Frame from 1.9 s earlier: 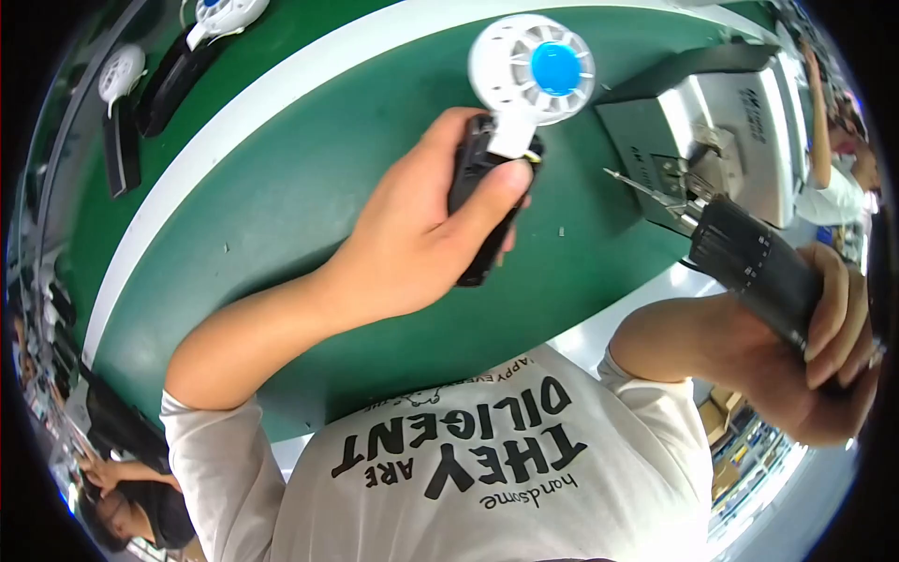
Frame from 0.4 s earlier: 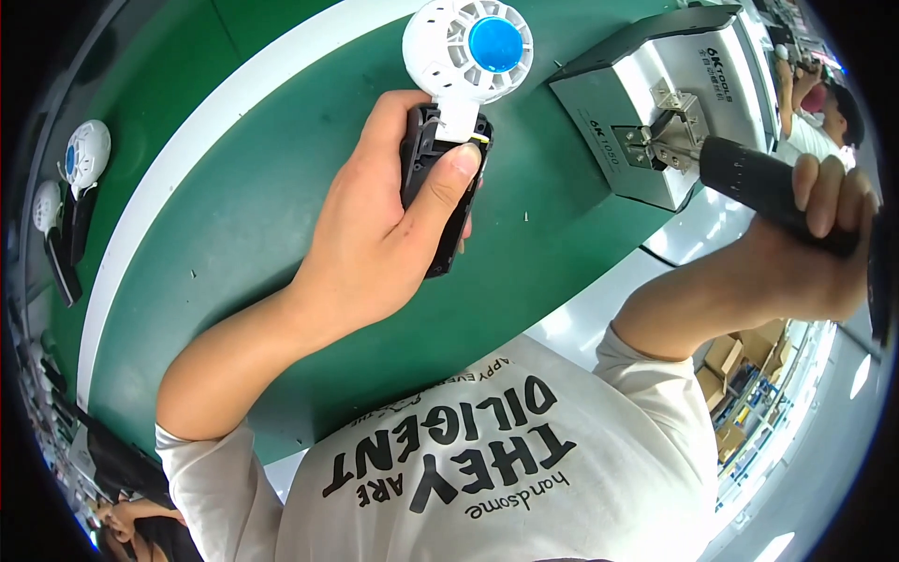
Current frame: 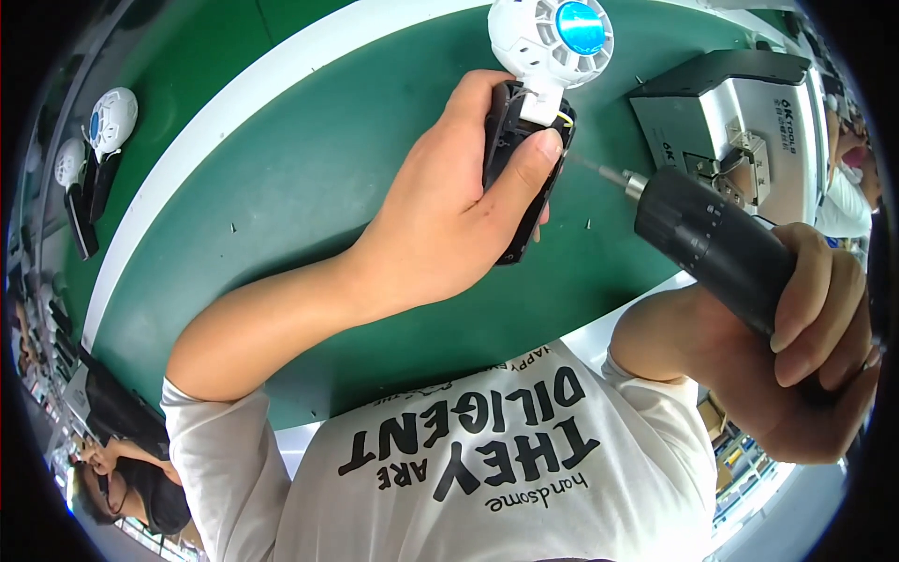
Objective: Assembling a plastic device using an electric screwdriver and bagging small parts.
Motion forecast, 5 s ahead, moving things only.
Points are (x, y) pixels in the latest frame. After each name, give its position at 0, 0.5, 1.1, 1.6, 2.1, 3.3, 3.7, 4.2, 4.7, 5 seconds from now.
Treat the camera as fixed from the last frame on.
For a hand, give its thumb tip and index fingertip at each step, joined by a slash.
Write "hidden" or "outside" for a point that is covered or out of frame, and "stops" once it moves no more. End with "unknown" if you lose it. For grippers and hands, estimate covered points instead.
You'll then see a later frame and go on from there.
handheld fan with white head and black handle: (537, 119) (537, 128) (571, 134) (562, 126) (549, 125) (550, 116) (550, 120) (556, 136) (213, 23) (213, 23)
handheld fan with white head, black handle and loose white wire: hidden hidden hidden hidden hidden (174, 63) (174, 63) (174, 63) (106, 121) (73, 161)
black electric screwdriver: (744, 270) (737, 236) (806, 308) (726, 304) (702, 251) (752, 296) (720, 270) (707, 335) (744, 338) (793, 290)
left hand: (561, 144)/(534, 121) (562, 155)/(542, 135) (565, 155)/(542, 115) (577, 195)/(553, 115) (577, 196)/(542, 118) (566, 181)/(543, 109) (567, 185)/(545, 107) (555, 203)/(536, 115) (207, 12)/outside (73, 131)/(85, 137)
right hand: (845, 383)/(819, 380) (850, 338)/(819, 354) (854, 400)/(830, 404) (836, 416)/(810, 404) (835, 380)/(797, 380) (849, 382)/(822, 376) (834, 400)/(790, 395) (765, 395)/(766, 395) (793, 384)/(786, 381) (843, 370)/(824, 365)

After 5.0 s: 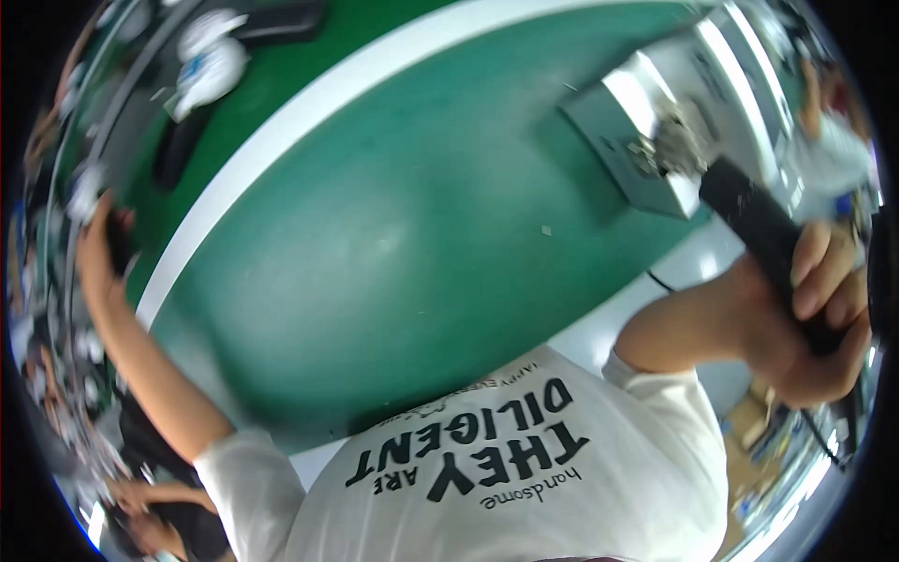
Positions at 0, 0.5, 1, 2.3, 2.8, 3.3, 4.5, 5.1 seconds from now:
handheld fan with white head, black handle and loose white wire: (105, 218) (449, 157) (492, 170) (533, 159) (529, 162) (496, 165) (498, 157) (499, 167)
black electric screwdriver: (781, 256) (780, 191) (804, 268) (659, 243) (600, 263) (791, 276) (847, 285) (798, 208)
left hand: (101, 193)/(113, 197) (485, 162)/(481, 150) (515, 181)/(505, 170) (521, 181)/(514, 165) (528, 190)/(509, 169) (521, 177)/(509, 167) (517, 173)/(509, 155) (525, 185)/(516, 166)
right hand: (860, 343)/(835, 341) (864, 215)/(845, 229) unknown

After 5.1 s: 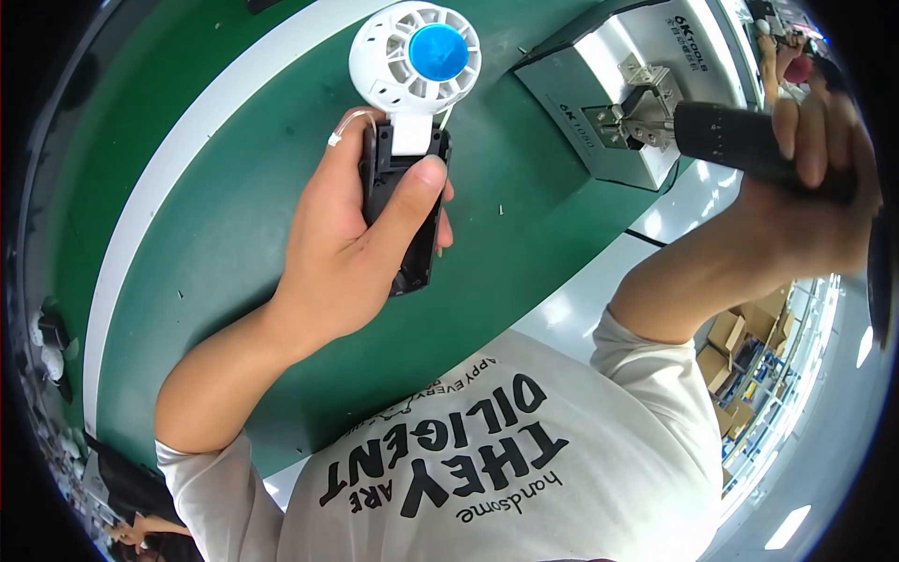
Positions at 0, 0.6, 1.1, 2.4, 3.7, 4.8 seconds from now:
handheld fan with white head, black handle and loose white wire: (410, 146) (416, 142) (405, 144) (417, 116) (408, 139) (446, 137)
black electric screwdriver: (773, 148) (694, 214) (595, 228) (603, 237) (769, 249) (595, 240)
left hand: (441, 160)/(428, 140) (447, 160)/(426, 146) (431, 165)/(415, 144) (460, 190)/(412, 117) (446, 195)/(415, 139) (480, 207)/(445, 144)

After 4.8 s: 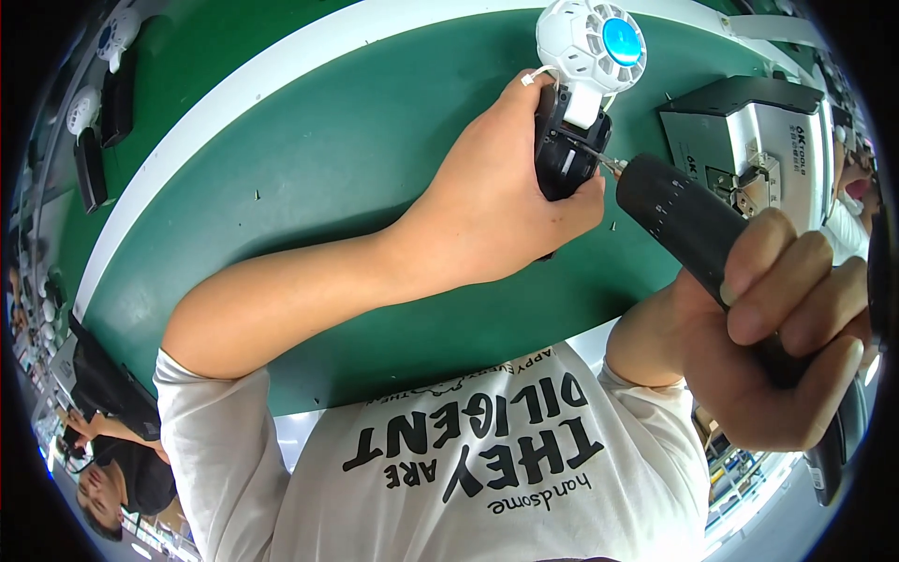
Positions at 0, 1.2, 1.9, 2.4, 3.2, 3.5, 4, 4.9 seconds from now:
handheld fan with white head, black handle and loose white wire: (580, 118) (118, 69) (107, 112) (107, 112) (107, 112) (107, 112) (107, 112) hidden
black electric screwdriver: (723, 260) (517, 163) (507, 125) (488, 115) (513, 95) (519, 92) (556, 101) (588, 95)
clear plastic bag of screws: hidden (812, 199) (812, 199) (812, 199) hidden hidden hidden (776, 130)
left hand: (593, 197)/(572, 124) (125, 105)/(123, 55) (465, 284)/(528, 219) (440, 237)/(479, 186) (514, 170)/(525, 150) (522, 163)/(530, 144) (576, 171)/(589, 130) (774, 78)/(764, 59)
right hand: (837, 371)/(810, 371) (507, 148)/(493, 142) (478, 220)/(519, 161) (748, 268)/(753, 236) (772, 96)/(768, 68) (754, 99)/(751, 76) (760, 111)/(769, 89) (779, 164)/(771, 173)

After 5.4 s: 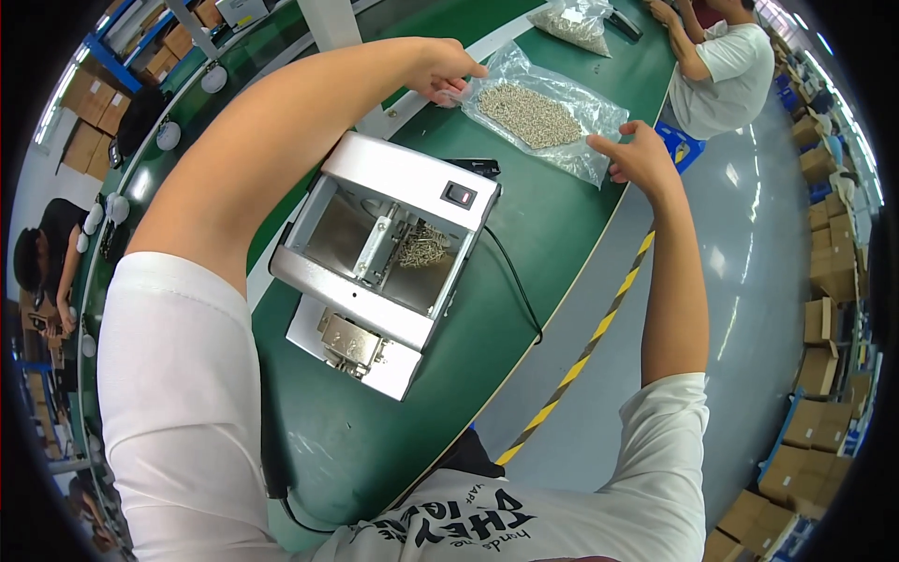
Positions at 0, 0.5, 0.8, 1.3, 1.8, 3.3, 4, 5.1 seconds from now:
clear plastic bag of screws: (541, 117) (539, 117) (543, 118) (543, 104) (555, 84) (426, 145) (448, 173) (444, 166)
left hand: (488, 75)/(477, 87) (473, 81)/(472, 85) (465, 85)/(471, 84) (467, 79)/(473, 76) (462, 49)/(472, 48) (299, 66)/(316, 54) (297, 81)/(312, 71) (303, 91)/(318, 84)
right hand: (592, 141)/(622, 135) (602, 135)/(611, 130) (605, 138)/(604, 126) (613, 131)/(606, 118) (641, 113)/(630, 91) (562, 159)/(559, 115) (577, 188)/(576, 149) (594, 199)/(589, 165)

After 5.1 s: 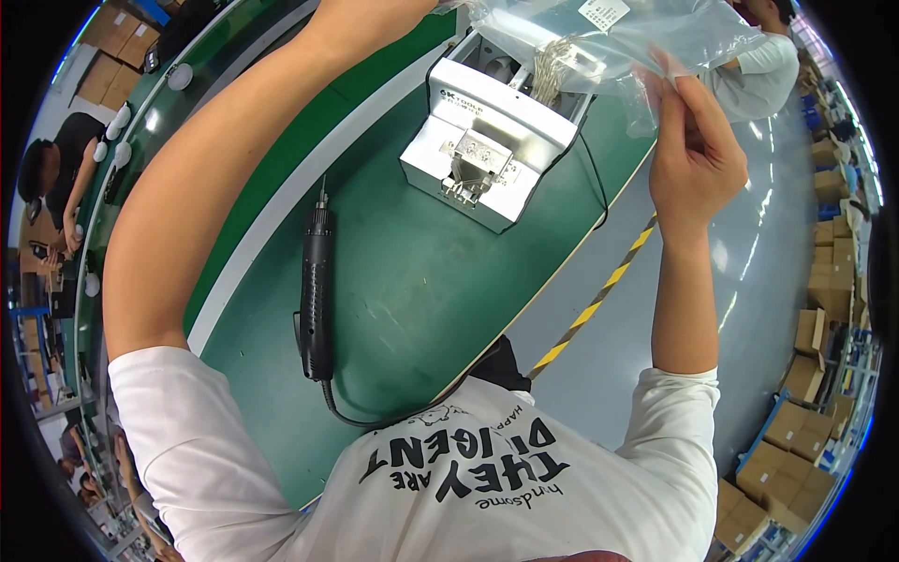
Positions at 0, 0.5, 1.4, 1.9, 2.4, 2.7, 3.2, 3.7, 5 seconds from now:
black electric screwdriver: (317, 288) (317, 288) (317, 288) (317, 288) (317, 288) (317, 288) (317, 288) (317, 288) (253, 259)
clear plastic bag of screws: (590, 35) (622, 30) (672, 33) (610, 58) (604, 68) (587, 71) (628, 75) (639, 122) hidden
silver and black screw feeder machine: (492, 129) (492, 129) (492, 129) (495, 109) (515, 123) (520, 115) (529, 119) (499, 136) hidden
left hand: outside outside outside (572, 107)/outside (574, 115)/outside (579, 102)/outside (614, 104)/(551, 5) (484, 244)/(424, 157) (317, 238)/(369, 226)
right hand: (670, 89)/(669, 65) (680, 113)/(671, 91) (712, 93)/(712, 80) (636, 106)/(638, 94) (619, 119)/(626, 100) (591, 131)/(601, 114) (597, 132)/(602, 129) (666, 217)/(673, 201) (369, 311)/(360, 246)

